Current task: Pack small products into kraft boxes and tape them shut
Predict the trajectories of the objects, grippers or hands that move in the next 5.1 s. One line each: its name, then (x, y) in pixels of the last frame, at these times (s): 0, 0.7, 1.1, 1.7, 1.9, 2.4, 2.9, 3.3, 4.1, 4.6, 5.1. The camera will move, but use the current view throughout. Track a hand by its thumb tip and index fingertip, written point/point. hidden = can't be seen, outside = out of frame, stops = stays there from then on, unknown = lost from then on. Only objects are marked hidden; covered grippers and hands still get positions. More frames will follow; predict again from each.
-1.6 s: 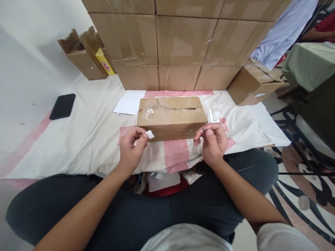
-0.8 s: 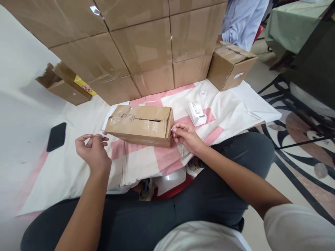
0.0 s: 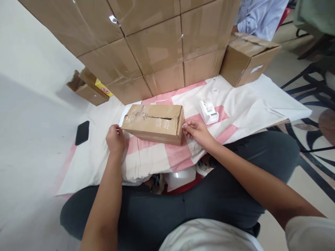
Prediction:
kraft box with torn seam: (154, 123) (154, 123) (152, 123) (158, 121) (158, 122) (160, 121) (160, 122) (161, 121) stops
left hand: (121, 130)/(120, 127) (113, 126)/(112, 122) (122, 131)/(124, 123) (132, 133)/(124, 125) (133, 133)/(125, 125) (135, 135)/(126, 126) (135, 134)/(127, 127) (137, 135)/(128, 127) stops
right hand: (180, 125)/(185, 129) (180, 124)/(185, 127) (180, 127)/(186, 130) (180, 130)/(185, 133) (180, 130)/(185, 132) (180, 128)/(185, 132) (182, 129)/(185, 130) (184, 127)/(187, 130) (185, 126)/(194, 128) (189, 128)/(187, 127) (189, 129)/(187, 130)

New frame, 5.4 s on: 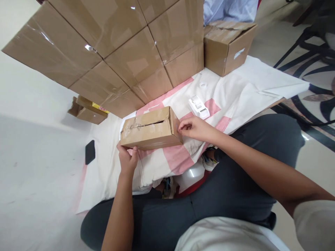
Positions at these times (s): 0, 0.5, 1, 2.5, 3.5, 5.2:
left hand: (136, 146)/(125, 140) (136, 146)/(126, 141) (136, 146)/(127, 142) (136, 145)/(128, 143) (139, 146)/(132, 146) (129, 164)/(129, 160)
right hand: (181, 133)/(179, 133) (180, 131)/(179, 131) (178, 130)/(179, 130) (180, 132)/(180, 133) (172, 146)/(176, 105) unknown

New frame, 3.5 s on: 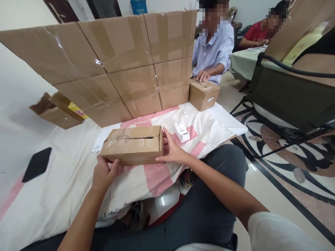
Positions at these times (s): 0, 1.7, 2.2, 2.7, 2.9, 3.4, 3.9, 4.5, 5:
kraft box with torn seam: (133, 145) hidden hidden (199, 93) stops
yellow snack box: (75, 108) (75, 108) (75, 108) (75, 108) (75, 108) (75, 108) (75, 108) (75, 108) (67, 104)
left hand: (117, 160)/(108, 160) (105, 179)/(106, 174) (115, 173)/(108, 175) (104, 173)/(103, 171) (105, 176)/(106, 174) (88, 161)/(92, 161) (75, 118)/(51, 121) (73, 119)/(47, 122) (72, 119)/(47, 121)

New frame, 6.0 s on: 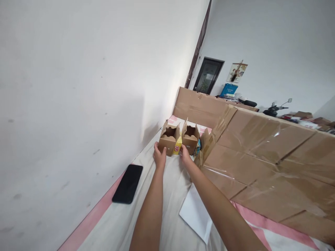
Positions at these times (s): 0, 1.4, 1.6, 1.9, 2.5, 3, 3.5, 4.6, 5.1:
kraft box with notched flaps: (169, 139) outside outside outside outside outside hidden hidden hidden
yellow snack box: (178, 146) outside outside hidden hidden outside outside outside outside

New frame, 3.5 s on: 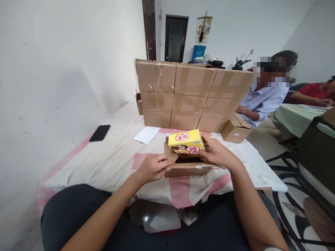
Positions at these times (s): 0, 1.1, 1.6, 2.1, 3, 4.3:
kraft box with notched flaps: (189, 163) (188, 157) (188, 160) (188, 162) (183, 156) (183, 154)
yellow snack box: (186, 142) (183, 150) (181, 154) (179, 153) (184, 152) (185, 152)
left hand: (167, 165)/(173, 163) (168, 164)/(174, 162) (168, 164)/(170, 161) (169, 164)/(167, 164) (165, 162)/(165, 163) (164, 147)/(171, 149)
right hand: (198, 150)/(193, 135) (196, 154)/(189, 136) (192, 155)/(176, 144) (188, 158)/(170, 149) (195, 157)/(178, 145) (217, 153)/(199, 154)

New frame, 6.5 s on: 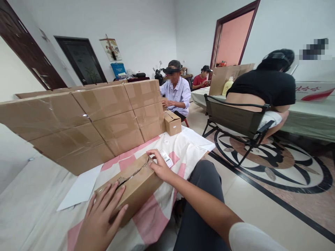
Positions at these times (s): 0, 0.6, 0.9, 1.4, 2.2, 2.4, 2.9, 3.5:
right hand: (151, 165)/(147, 154) (152, 165)/(147, 156) (152, 165)/(147, 156) (170, 152)/(172, 148) (166, 154)/(170, 160) (166, 154)/(169, 159) (163, 156)/(167, 159) (165, 157)/(167, 157)

